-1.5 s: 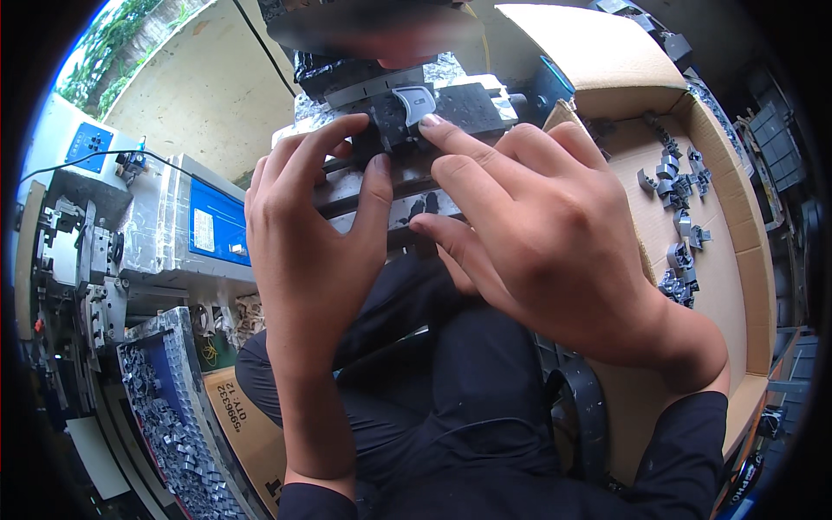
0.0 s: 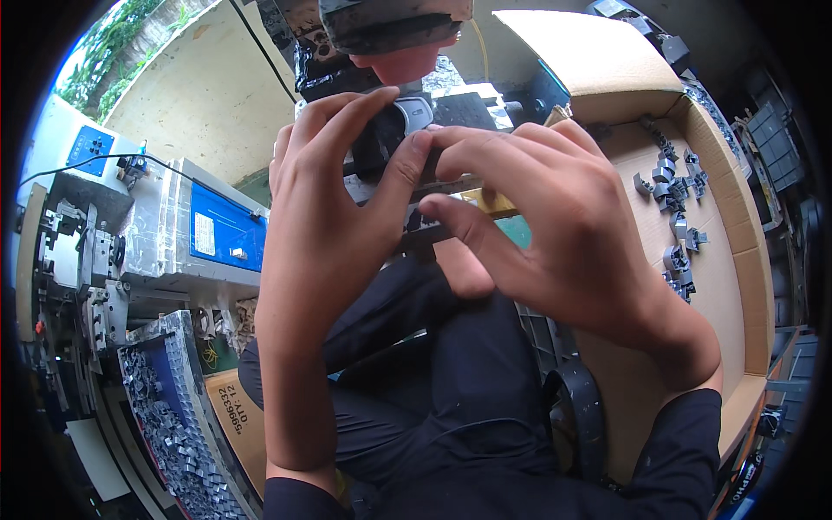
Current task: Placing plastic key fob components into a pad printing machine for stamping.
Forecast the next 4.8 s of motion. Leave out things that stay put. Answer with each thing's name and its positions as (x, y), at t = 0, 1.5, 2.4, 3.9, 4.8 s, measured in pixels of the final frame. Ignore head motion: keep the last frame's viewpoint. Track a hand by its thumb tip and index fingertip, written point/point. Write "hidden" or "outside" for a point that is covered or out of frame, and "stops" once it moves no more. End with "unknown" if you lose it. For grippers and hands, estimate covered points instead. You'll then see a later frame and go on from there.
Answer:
gray plastic key fob part: (412, 117) (397, 400) (393, 406) hidden hidden
left hand: (406, 146)/(391, 99) (361, 456)/(416, 357) (420, 447)/(367, 385) (348, 289)/(342, 298) (336, 273)/(337, 278)
right hand: (453, 212)/(463, 172) (431, 382)/(426, 369) (432, 391)/(404, 365) (440, 370)/(468, 371) (659, 190)/(654, 178)

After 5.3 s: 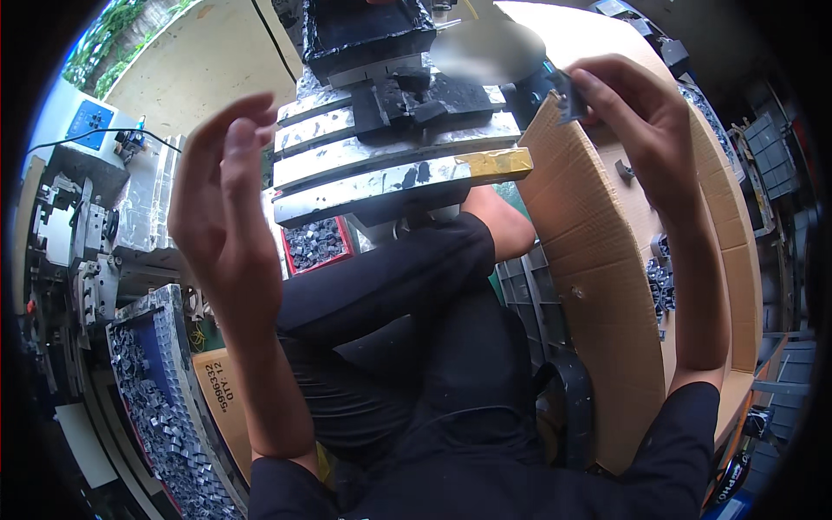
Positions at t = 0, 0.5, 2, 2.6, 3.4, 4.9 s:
gray plastic key fob part: (566, 94) (422, 78) (420, 84) (425, 90) (422, 82) (421, 83)
left hand: (243, 130)/(270, 102) (390, 98)/(390, 85) (418, 106)/(386, 75) (425, 101)/(390, 74) (423, 103)/(382, 78) (423, 106)/(387, 85)
right hand: (585, 87)/(571, 80) (439, 56)/(446, 66) (476, 30)/(454, 46) (479, 29)/(460, 45) (481, 28)/(459, 47) (474, 32)/(452, 17)

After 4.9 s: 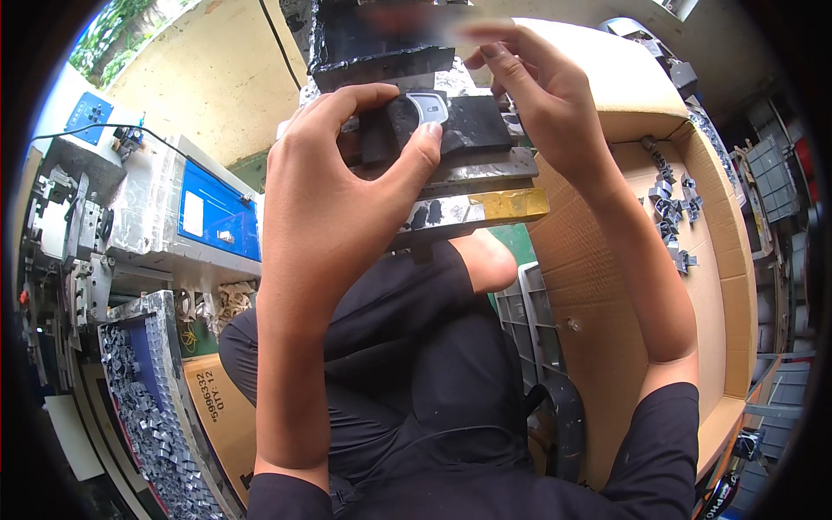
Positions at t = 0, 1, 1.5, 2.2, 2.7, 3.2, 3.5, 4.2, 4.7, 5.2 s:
gray plastic key fob part: (425, 109) (426, 109) (429, 109) (434, 118) (432, 112) (425, 106) (434, 190) (329, 459) (323, 468) (321, 472)
left hand: (426, 136)/(388, 109) (420, 133)/(380, 97) (420, 133)/(380, 99) (426, 135)/(389, 107) (420, 129)/(378, 100) (429, 131)/(395, 90) (431, 238)/(393, 162) (304, 491)/(348, 416) (296, 499)/(346, 424) (299, 504)/(341, 425)
right hand: (484, 53)/(461, 35) (463, 60)/(451, 36) (475, 63)/(462, 31) (479, 62)/(469, 52) (477, 61)/(467, 50) (471, 58)/(462, 52) (482, 59)/(471, 48) (499, 40)/(485, 43) stops

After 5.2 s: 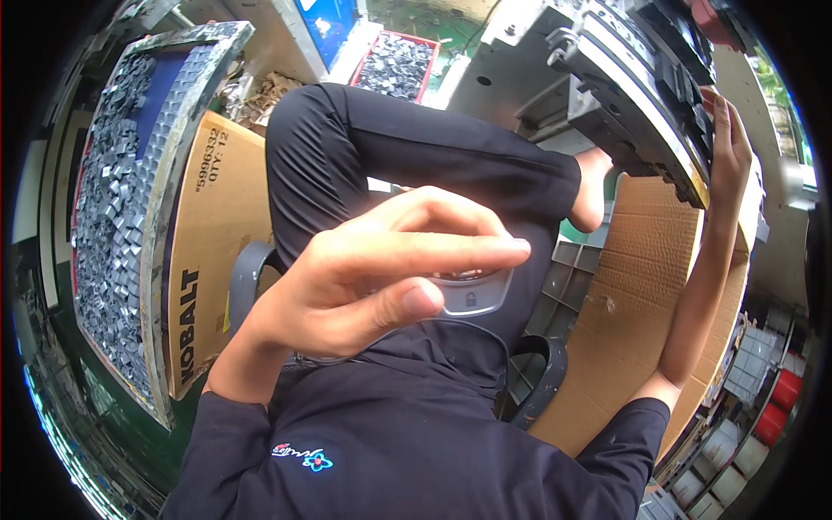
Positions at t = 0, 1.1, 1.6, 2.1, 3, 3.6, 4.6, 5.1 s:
gray plastic key fob part: (469, 294) (155, 72) hidden hidden hidden hidden hidden hidden
left hand: (450, 334)/(499, 247) (161, 51)/(161, 52) (203, 44)/(200, 50) (198, 49)/(198, 48) (201, 50)/(196, 48) (197, 50)/(197, 53) (386, 83)/(354, 96) (399, 78)/(386, 85)
right hand: (720, 101)/(703, 89) (716, 112)/(704, 96) (712, 129)/(705, 117) (714, 123)/(702, 112) (720, 113)/(702, 101) (718, 112)/(700, 101) (718, 247)/(719, 235) (702, 259)/(704, 259)

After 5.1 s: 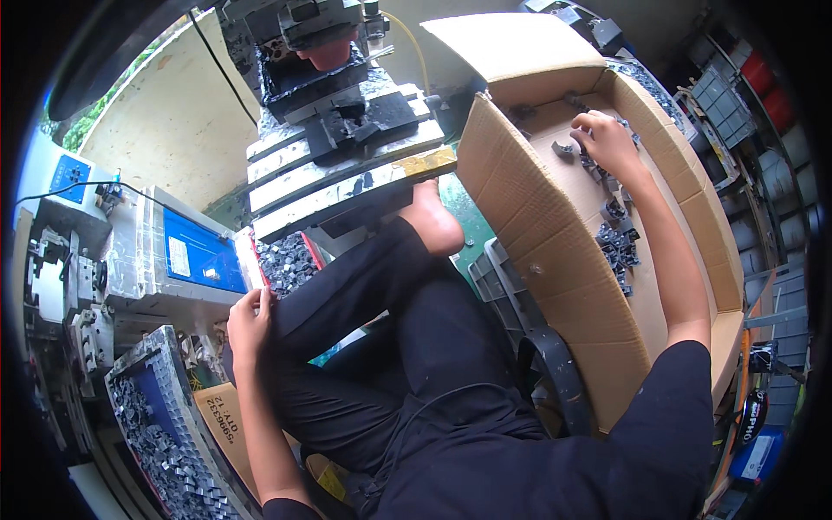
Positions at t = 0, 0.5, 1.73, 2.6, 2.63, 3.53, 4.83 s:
gray plastic key fob part: (580, 135) (468, 91) (400, 187) (343, 115) (344, 114) (341, 116) (354, 114)
left hand: (265, 289)/(267, 296) (230, 250)/(232, 220) (268, 159)/(302, 119) (334, 138)/(313, 109) (334, 138)/(313, 108) (352, 136)/(334, 104) (355, 132)/(322, 110)
right hand: (573, 130)/(575, 127) (480, 111)/(470, 74) (413, 217)/(398, 176) (364, 126)/(357, 103) (363, 126)/(356, 102) (362, 148)/(360, 108) (393, 144)/(380, 120)

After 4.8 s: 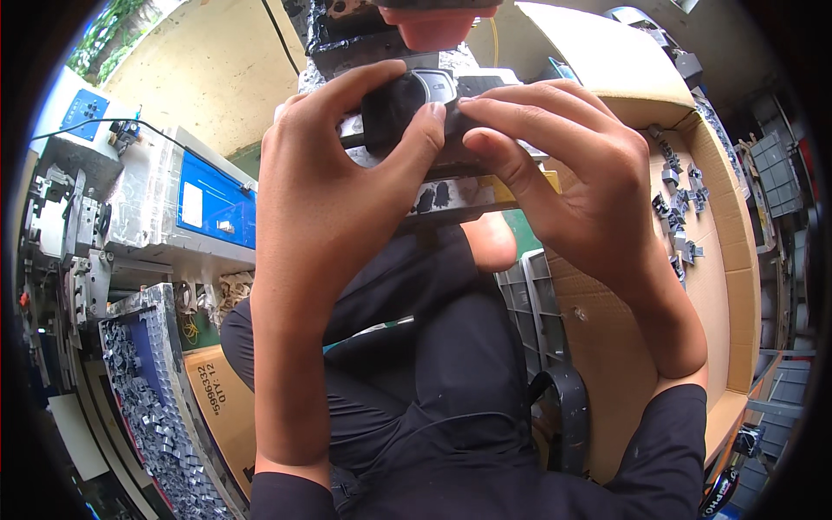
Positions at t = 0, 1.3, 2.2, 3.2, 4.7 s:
left hand: (433, 113)/(390, 72) (430, 112)/(378, 62) (425, 114)/(400, 70) (316, 256)/(298, 228) (269, 211)/(278, 206)
right hand: (484, 145)/(475, 108) (488, 144)/(478, 115) (480, 148)/(471, 103) (528, 115)/(491, 79) (651, 161)/(649, 136)

